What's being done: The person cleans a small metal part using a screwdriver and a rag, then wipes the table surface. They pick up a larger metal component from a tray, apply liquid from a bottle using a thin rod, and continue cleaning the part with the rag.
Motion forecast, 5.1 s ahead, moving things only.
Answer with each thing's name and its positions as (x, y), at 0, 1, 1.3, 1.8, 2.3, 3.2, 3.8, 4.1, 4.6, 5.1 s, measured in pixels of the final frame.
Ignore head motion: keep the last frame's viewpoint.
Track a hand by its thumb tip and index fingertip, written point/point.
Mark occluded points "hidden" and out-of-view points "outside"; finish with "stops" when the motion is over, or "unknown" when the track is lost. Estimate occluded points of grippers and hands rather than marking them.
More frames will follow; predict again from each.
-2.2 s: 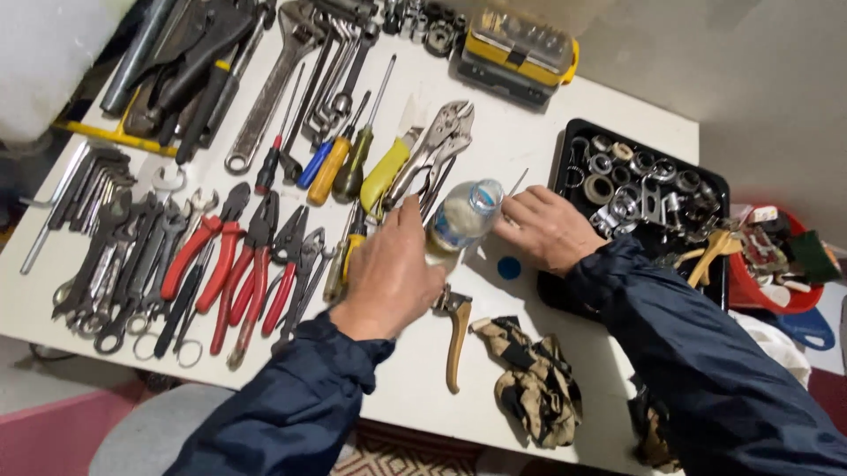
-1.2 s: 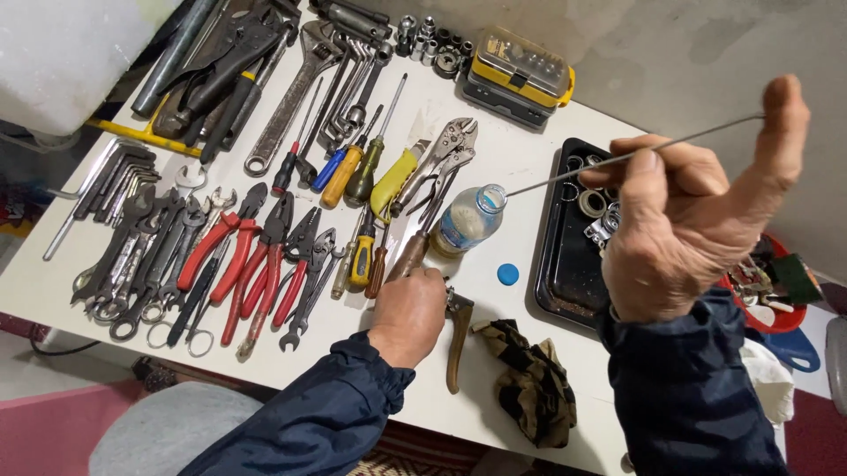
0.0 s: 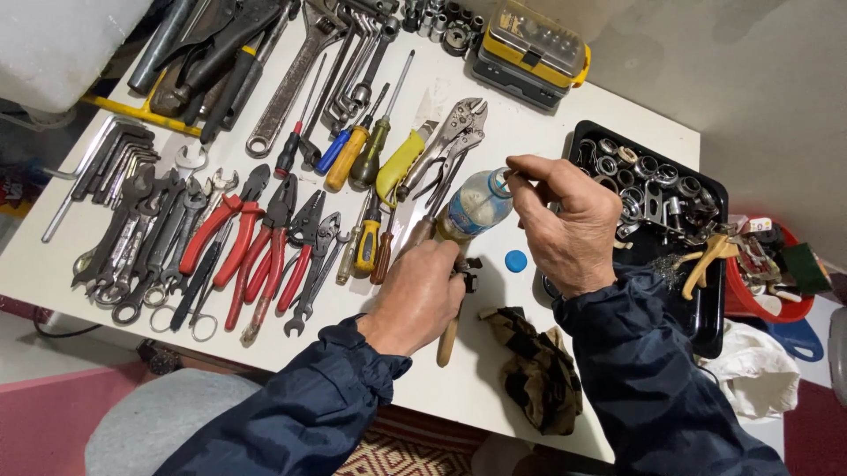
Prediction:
thin metal rod: (492, 189) (642, 158) (632, 167) (649, 189) (639, 197) (615, 243) (613, 244) (619, 249) (613, 243) (618, 251)
tan-handled brake lever: (454, 315) (486, 247) (487, 245) (488, 248) (490, 249) (490, 252) (489, 254) stops
left hand: (452, 275)/(453, 263) (484, 239)/(485, 223) (480, 236)/(483, 219) (480, 239)/(482, 219) (479, 239)/(481, 217) (478, 237)/(485, 215) (479, 238)/(485, 219) (479, 237)/(485, 219) (480, 241)/(488, 223) (481, 244)/(486, 226)
right hand: (517, 176)/(510, 160) (765, 138)/(781, 111) (747, 146)/(761, 125) (789, 175)/(803, 154) (761, 189)/(774, 171) (721, 272)/(751, 268) (708, 276)/(738, 269) (673, 277)/(710, 242) (644, 272)/(674, 240) (652, 283)/(694, 260)

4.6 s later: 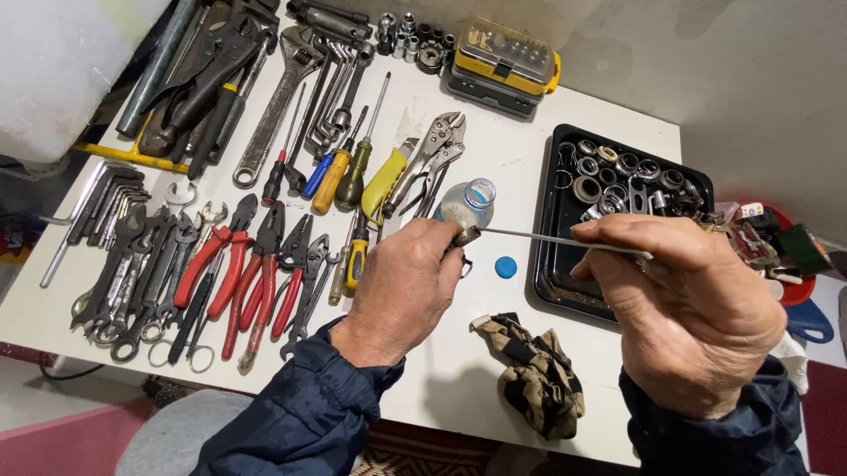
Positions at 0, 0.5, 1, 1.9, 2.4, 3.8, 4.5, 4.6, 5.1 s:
thin metal rod: (566, 241) (573, 248) (579, 251) (581, 257) (576, 253) (488, 195) stops
tan-handled brake lever: (464, 266) (468, 265) (468, 265) (467, 265) (465, 266) (463, 294) stops
right hand: (599, 266)/(621, 233) (608, 276)/(642, 250) (616, 286)/(650, 256) (620, 287)/(659, 263) (616, 285)/(649, 259) (502, 182)/(503, 174) (512, 183)/(511, 173) (510, 183)/(509, 174) (501, 187)/(501, 179)

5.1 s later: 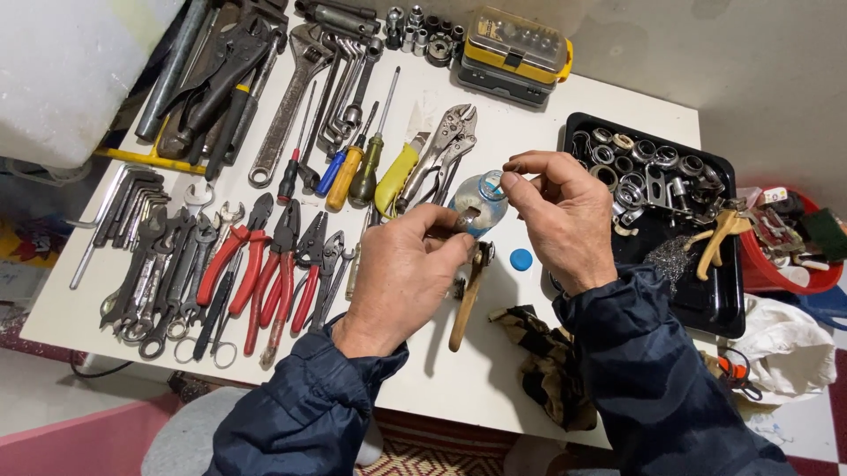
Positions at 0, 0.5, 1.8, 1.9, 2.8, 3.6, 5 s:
thin metal rod: (494, 188) (498, 188) (511, 192) stops
tan-handled brake lever: (470, 291) (470, 291) (594, 365) (597, 365) (627, 394) (627, 382) (671, 374)
small metal bracket: (466, 217) (466, 215) (546, 281) (551, 288) (560, 320) (566, 320) (573, 314)
left hand: (463, 244)/(464, 227) (470, 241)/(462, 227) (535, 296)/(537, 279) (533, 298)/(539, 286) (564, 300)/(561, 315) (558, 302)/(564, 303) (569, 333)/(579, 295)
right hand: (508, 179)/(509, 171) (523, 185)/(525, 163) (575, 340)/(541, 305) (579, 340)/(548, 307) (595, 371)/(546, 346) (595, 370)/(555, 327) (602, 356)/(594, 304)

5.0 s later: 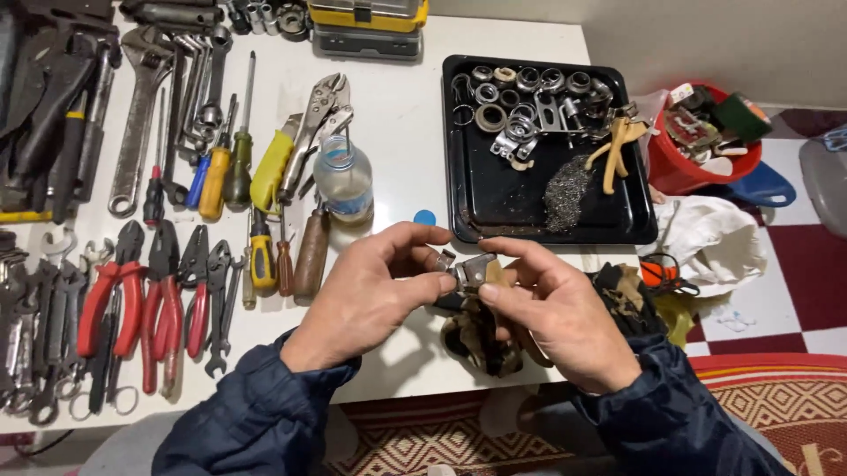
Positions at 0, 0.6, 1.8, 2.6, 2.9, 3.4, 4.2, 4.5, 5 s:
tan-handled brake lever: (510, 303) (520, 300) (505, 308) (514, 310) stops
small metal bracket: (447, 264) (464, 267) (457, 268) (459, 271) stops
left hand: (443, 285)/(454, 244) (451, 279)/(462, 243) (452, 274)/(450, 267) (450, 279)/(451, 271) (446, 280)/(450, 273) (448, 279)/(453, 267) (445, 273)/(450, 260) (445, 279)/(451, 263) (445, 287)/(455, 268)
right hand: (489, 298)/(479, 247) (503, 282)/(492, 243) (497, 277)/(477, 251) (489, 292)/(478, 254) (491, 294)/(484, 260) (487, 301)/(482, 260) (491, 290)/(483, 261) stops

